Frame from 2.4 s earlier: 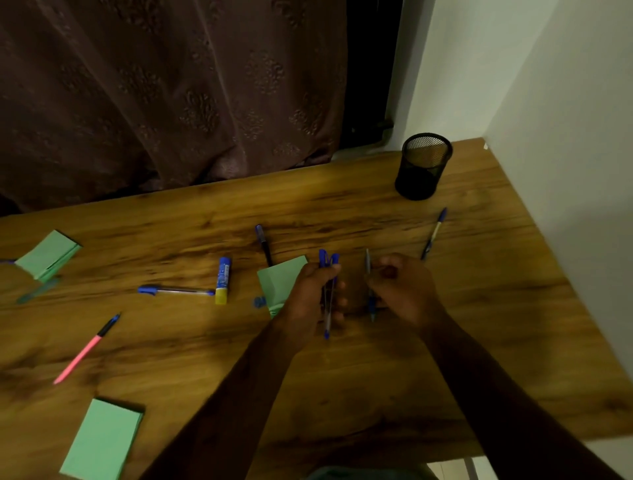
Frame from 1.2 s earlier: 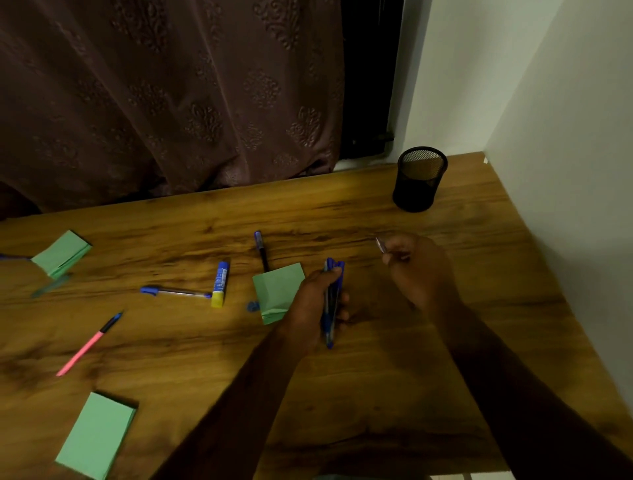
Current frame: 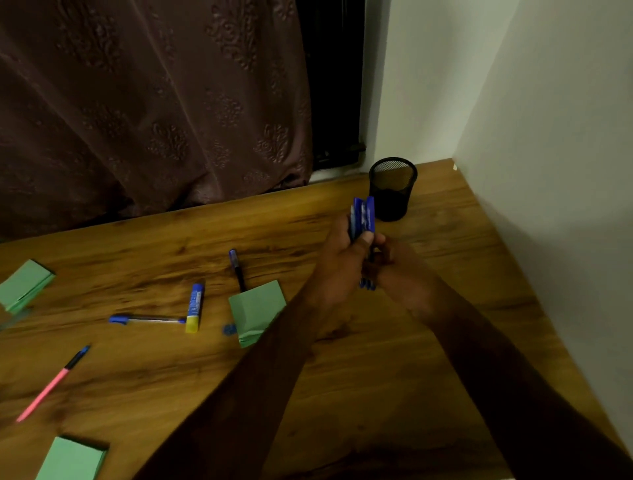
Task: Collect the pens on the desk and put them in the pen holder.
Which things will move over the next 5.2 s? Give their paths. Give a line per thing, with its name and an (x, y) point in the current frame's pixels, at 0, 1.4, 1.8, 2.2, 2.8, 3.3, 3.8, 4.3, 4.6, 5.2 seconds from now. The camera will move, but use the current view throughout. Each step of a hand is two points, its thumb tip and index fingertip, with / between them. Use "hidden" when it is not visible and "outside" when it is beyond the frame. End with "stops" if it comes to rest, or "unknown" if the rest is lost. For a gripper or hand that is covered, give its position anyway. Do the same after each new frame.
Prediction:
black mesh pen holder: (392, 188) (392, 188) (392, 188) (391, 187) (265, 199) (143, 223) (123, 231) (121, 240) stops
bunch of blue-capped pens: (363, 236) (393, 157) (390, 168) (391, 172) (263, 180) (139, 205) (116, 214) stops
slim teal pen: (354, 234) (382, 160) (380, 172) (378, 184) (251, 199) (132, 222) (110, 232) stops
pink pen with black grip: (53, 384) (53, 384) (53, 384) (53, 384) (53, 384) (53, 384) (53, 384) (53, 384) (53, 384) (64, 346)
clear pen with blue cap: (147, 320) (147, 320) (147, 320) (147, 320) (147, 320) (147, 320) (147, 320) (147, 320) (122, 320) (125, 333)
left hand: (364, 234)/(366, 215) (387, 162)/(389, 148) (381, 174)/(378, 140) (375, 204)/(379, 174) (255, 218)/(254, 188) (136, 235)/(134, 209) (117, 241)/(113, 215) (71, 298)/(77, 282) (59, 349)/(63, 337) (68, 324)/(79, 317)
right hand: (356, 265)/(346, 241) (386, 169)/(393, 162) (386, 180)/(400, 141) (380, 208)/(393, 174) (258, 223)/(269, 179) (143, 243)/(155, 204) (124, 251)/(136, 211) (117, 268)/(122, 245) (117, 333)/(116, 319) (106, 316)/(110, 299)

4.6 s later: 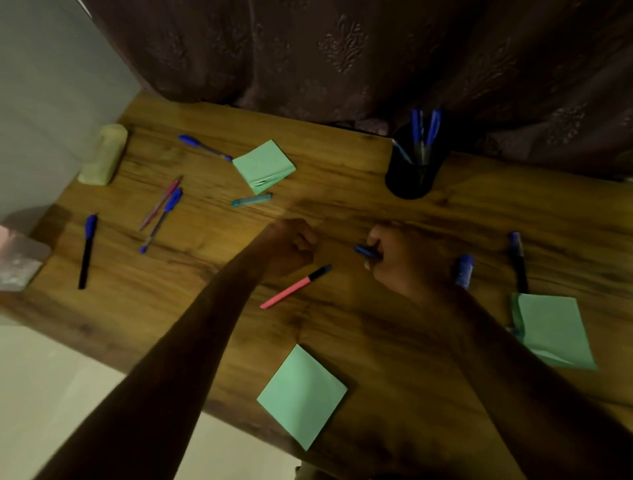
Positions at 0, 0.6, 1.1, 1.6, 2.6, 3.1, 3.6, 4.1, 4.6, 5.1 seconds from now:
pink pen with black grip: (296, 287) (333, 261) (395, 257) (395, 265) (395, 288) (430, 159) (437, 117) (420, 155) (418, 157) (416, 159)
clear pen with blue cap: (372, 254) (386, 275) (384, 278) (386, 278) (387, 282) (419, 152) (432, 88) (417, 120) hidden hidden
black pen with translucent cap: (518, 262) (518, 262) (518, 262) (506, 246) (390, 286) (419, 172) (433, 107) (418, 133) hidden hidden
left hand: (311, 256)/(315, 244) (342, 240)/(350, 237) (412, 222)/(425, 242) (418, 249)/(420, 249) (410, 254)/(414, 242) (437, 122)/(443, 123) (436, 82)/(444, 75) (413, 120)/(422, 97) (363, 133)/(370, 111) (223, 182)/(223, 164)
right hand: (364, 265)/(364, 250) (372, 246)/(377, 229) (425, 228)/(431, 218) (509, 264)/(516, 234) (395, 271)/(393, 239) (422, 158)/(442, 121) (443, 100)/(448, 65) (431, 143)/(427, 109) (383, 135)/(378, 108) (238, 186)/(216, 170)

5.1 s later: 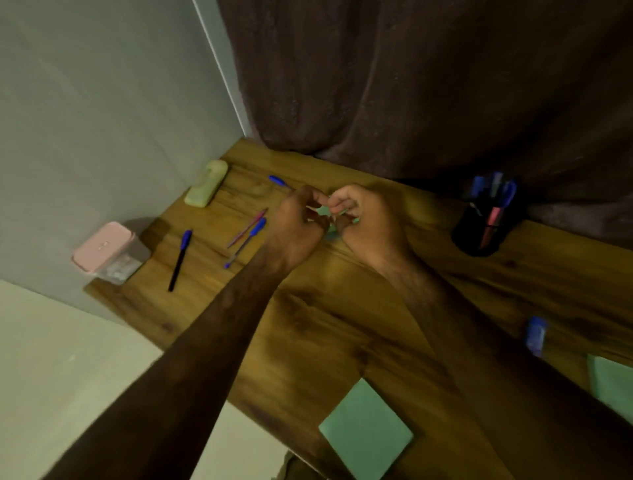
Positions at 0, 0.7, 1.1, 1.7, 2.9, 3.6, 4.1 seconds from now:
black pen with blue cap: (180, 260) (182, 243) (183, 233) (204, 249) (229, 218) (290, 200) (486, 171)
translucent red pen: (247, 228) (247, 228) (252, 231) (252, 237) (230, 213) (292, 193) (497, 172)
clear pen with blue cap: (245, 242) (245, 242) (251, 243) (253, 231) (233, 213) (295, 194) (508, 169)
clear pen with blue cap: (286, 185) (286, 185) (286, 185) (286, 185) (284, 194) (302, 199) (506, 184)
left hand: (325, 217)/(328, 203) (197, 248)/(198, 239) (189, 248)/(178, 237) (208, 241)/(206, 249) (239, 213)/(242, 213) (294, 189)/(305, 188) (486, 184)/(492, 182)
right hand: (337, 222)/(325, 207) (232, 234)/(268, 222) (248, 237)/(270, 220) (248, 227)/(266, 211) (285, 192)/(289, 190) (294, 206)/(294, 199) (489, 203)/(490, 195)

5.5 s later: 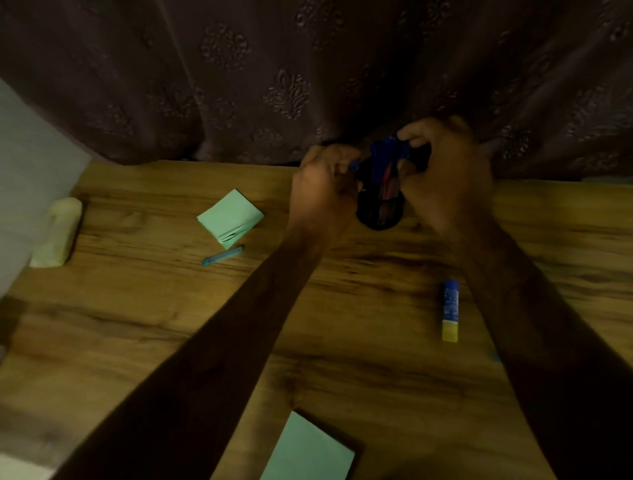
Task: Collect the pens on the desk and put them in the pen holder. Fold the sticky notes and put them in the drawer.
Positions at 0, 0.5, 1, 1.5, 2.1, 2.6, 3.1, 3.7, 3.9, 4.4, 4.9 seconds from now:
wooden desk drawer: hidden hidden hidden hidden (171, 466) (171, 466) (171, 466) (172, 457) (175, 454) outside outside
left hand: (352, 181)/(357, 153) (262, 232)/(272, 212) (208, 279)/(212, 270) (164, 356)/(170, 349) outside outside (139, 457)/(149, 444) (143, 447)/(136, 442) (143, 448)/(137, 442) outside outside
right hand: (406, 159)/(402, 130) (297, 201)/(276, 191) (215, 267)/(203, 253) (184, 349)/(170, 334) outside outside (212, 474)/(215, 468) (218, 466)/(216, 464) (217, 466)/(221, 454) outside outside

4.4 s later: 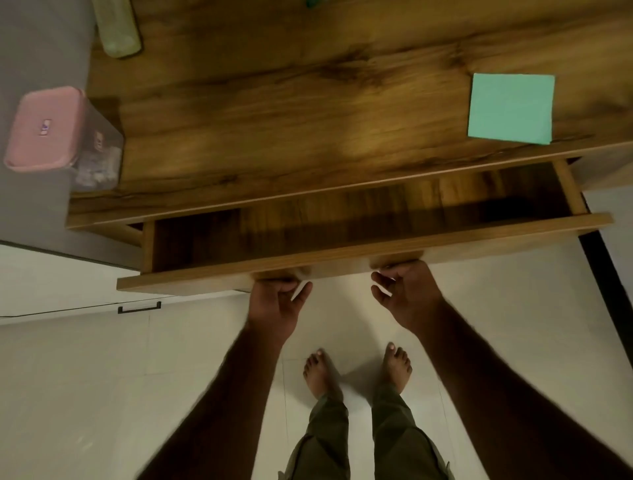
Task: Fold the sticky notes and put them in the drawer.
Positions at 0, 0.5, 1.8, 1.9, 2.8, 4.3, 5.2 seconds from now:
wooden desk drawer: (364, 257) (374, 325) (386, 399) (385, 399) (409, 466) stops
flat green sticky note pad: (511, 108) (511, 108) (511, 108) (511, 108) (511, 108) (514, 106) (521, 77)
left hand: (297, 291)/(288, 265) (306, 354)/(299, 340) (311, 438)/(304, 426) (309, 436)/(306, 425) outside (555, 139)/(526, 114) (575, 46)/(538, 31)
right hand: (380, 274)/(382, 262) (390, 344)/(397, 334) (408, 420)/(405, 405) (409, 425)/(403, 407) outside outside/(613, 104) (574, 69)/(551, 28)

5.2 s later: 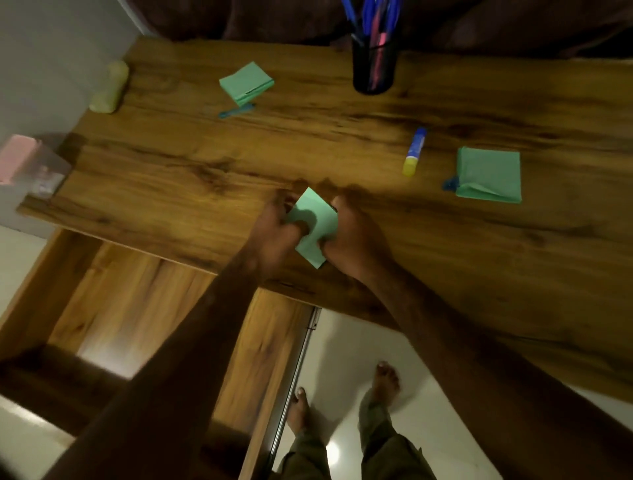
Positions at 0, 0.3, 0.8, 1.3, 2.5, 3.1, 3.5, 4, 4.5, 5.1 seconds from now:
flat green sticky note pad: (314, 227) (392, 201) (441, 199) (433, 204) (207, 355) (229, 426) (229, 438) stops
creased green sticky note stack: (489, 174) (489, 174) (475, 169) (492, 179) (242, 329) (227, 365) (218, 375) (235, 393) (222, 412) (201, 420)
left hand: (307, 229)/(301, 206) (379, 196)/(386, 183) (433, 185)/(430, 164) (421, 190)/(419, 174) (203, 340)/(217, 316) (223, 411)/(238, 380) (222, 401)/(226, 386) (216, 399)/(224, 381) (228, 401)/(243, 368) (181, 323)/(187, 283)
right hand: (319, 242)/(326, 204) (404, 216)/(406, 175) (473, 200)/(479, 140) (478, 213)/(506, 147) (238, 314)/(245, 300) (236, 352)/(235, 326) (235, 354)/(233, 339) (250, 365)/(243, 341) (230, 382)/(225, 345) (221, 319)/(209, 272)

